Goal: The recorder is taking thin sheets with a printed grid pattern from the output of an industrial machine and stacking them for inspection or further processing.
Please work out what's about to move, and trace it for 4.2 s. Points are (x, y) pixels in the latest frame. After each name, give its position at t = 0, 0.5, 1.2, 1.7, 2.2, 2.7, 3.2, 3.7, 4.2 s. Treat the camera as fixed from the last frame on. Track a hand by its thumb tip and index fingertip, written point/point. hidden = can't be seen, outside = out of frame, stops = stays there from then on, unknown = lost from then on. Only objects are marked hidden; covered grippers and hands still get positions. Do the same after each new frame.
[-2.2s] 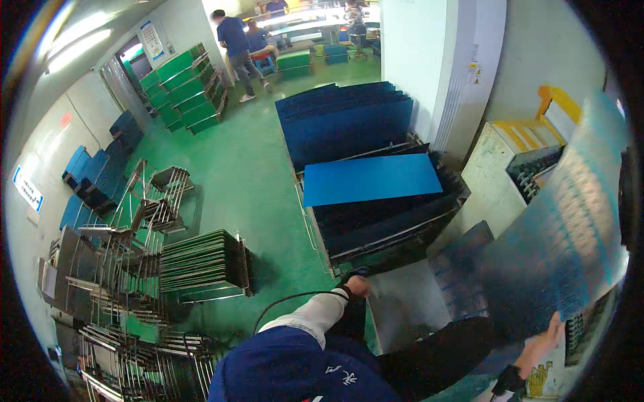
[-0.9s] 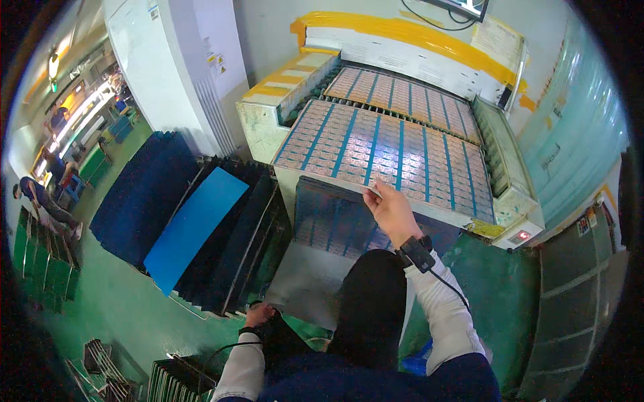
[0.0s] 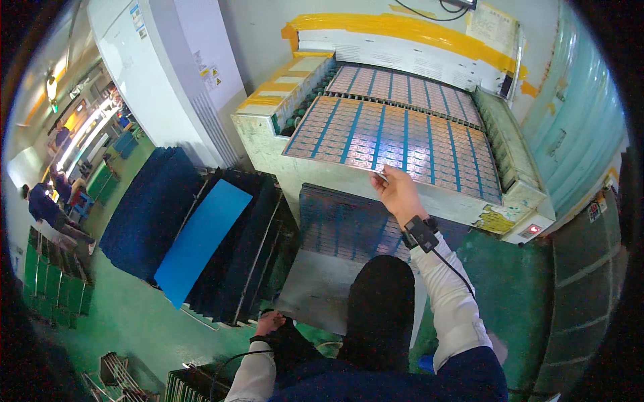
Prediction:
copper grid-patterned sheet with blue stripes: (394, 143) (376, 123) stops
copper grid-patterned sheet with blue stripes: hidden (362, 232) (371, 229) (370, 238) (351, 236) (335, 253) (359, 164) (357, 168) (381, 156)
left hand: (274, 310)/(277, 313) (274, 310)/(272, 306) (308, 212)/(302, 199) (308, 219)/(297, 209) (306, 231)/(295, 231) (303, 258)/(293, 254) (286, 321)/(284, 319) (283, 314)/(283, 314) (276, 313)/(279, 316)
right hand: (388, 165)/(384, 167) (401, 193)/(395, 186) (461, 247)/(464, 240) (461, 256)/(468, 247) (418, 254)/(422, 238) (406, 248)/(407, 247) (434, 194)/(429, 194) (404, 202)/(400, 205) (406, 192)/(402, 193)

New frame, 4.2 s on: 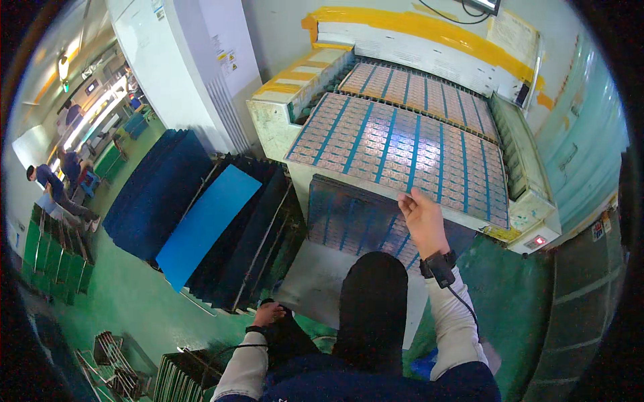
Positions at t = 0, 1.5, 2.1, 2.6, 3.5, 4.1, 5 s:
copper grid-patterned sheet with blue stripes: (401, 153) (322, 143) stops
copper grid-patterned sheet with blue stripes: (367, 221) (367, 221) (367, 221) (361, 234) (353, 225) (399, 128) (393, 156)
left hand: (276, 303)/(279, 305) (285, 303)/(287, 304) (285, 309)/(283, 308) (287, 308)/(286, 304) (289, 301)/(289, 303) (293, 306)/(290, 301) (280, 298)/(285, 305)
right hand: (418, 191)/(413, 192) (443, 193)/(437, 188) (467, 239)/(463, 236) (461, 246)/(461, 243) (397, 232)/(406, 230) (434, 196)/(431, 190) (408, 192)/(399, 198)

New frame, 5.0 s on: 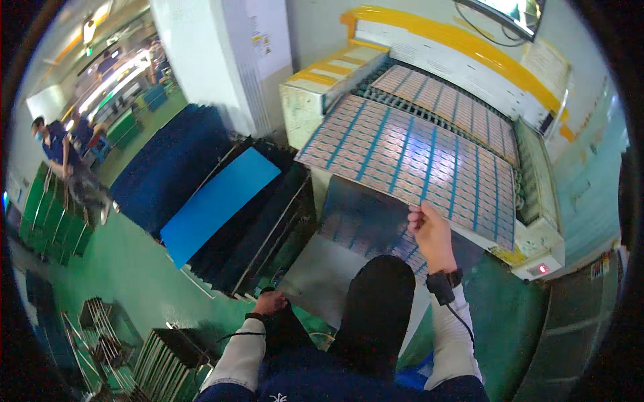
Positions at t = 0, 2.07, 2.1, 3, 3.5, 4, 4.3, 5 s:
copper grid-patterned sheet with blue stripes: (413, 164) (438, 126) stops
copper grid-patterned sheet with blue stripes: (367, 223) (367, 223) (367, 223) (394, 240) (398, 242) (386, 238) (389, 237) (357, 256)
left hand: (276, 290)/(281, 298) (283, 301)/(283, 299) (283, 300)/(284, 300) (272, 297)/(272, 297) (273, 306)/(269, 301) (276, 295)/(279, 297) (278, 300)/(278, 297) (304, 255)/(296, 250)
right hand: (425, 202)/(415, 206) (421, 245)/(423, 226) (420, 244)/(421, 227) (463, 264)/(478, 258) (465, 266)/(476, 262) (467, 267)/(473, 261) (469, 272)/(474, 268) (429, 282)/(432, 280)

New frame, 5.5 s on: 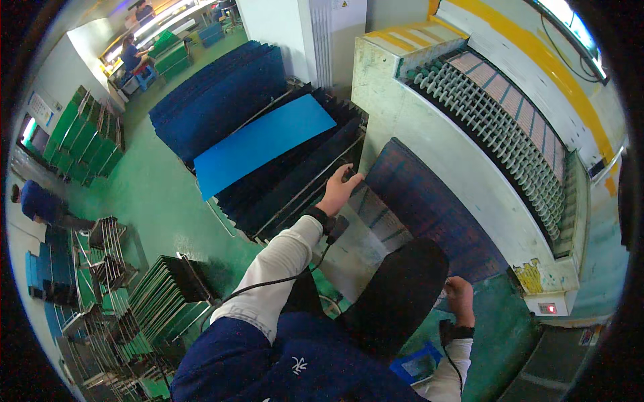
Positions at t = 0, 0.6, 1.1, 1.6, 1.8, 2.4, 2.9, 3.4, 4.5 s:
copper grid-patterned sheet with blue stripes: (390, 229) (395, 233) (418, 220) (533, 115) (592, 124) (502, 110) (502, 111) (499, 104) (511, 106)
left hand: (360, 177)/(350, 164) (357, 180)/(346, 167) (354, 183)/(346, 172) (354, 183)/(346, 172) (358, 181)/(352, 172) (357, 181)/(351, 172) (357, 181)/(351, 172) (355, 183)/(346, 174) (344, 200)/(338, 195)
right hand: (447, 284)/(449, 284) (451, 269)/(454, 284) (451, 266)/(455, 269) (578, 236)/(581, 233) (619, 209)/(621, 204) (530, 179)/(534, 168) (528, 177)/(532, 168) (533, 173)/(537, 172) (476, 246)/(481, 246)

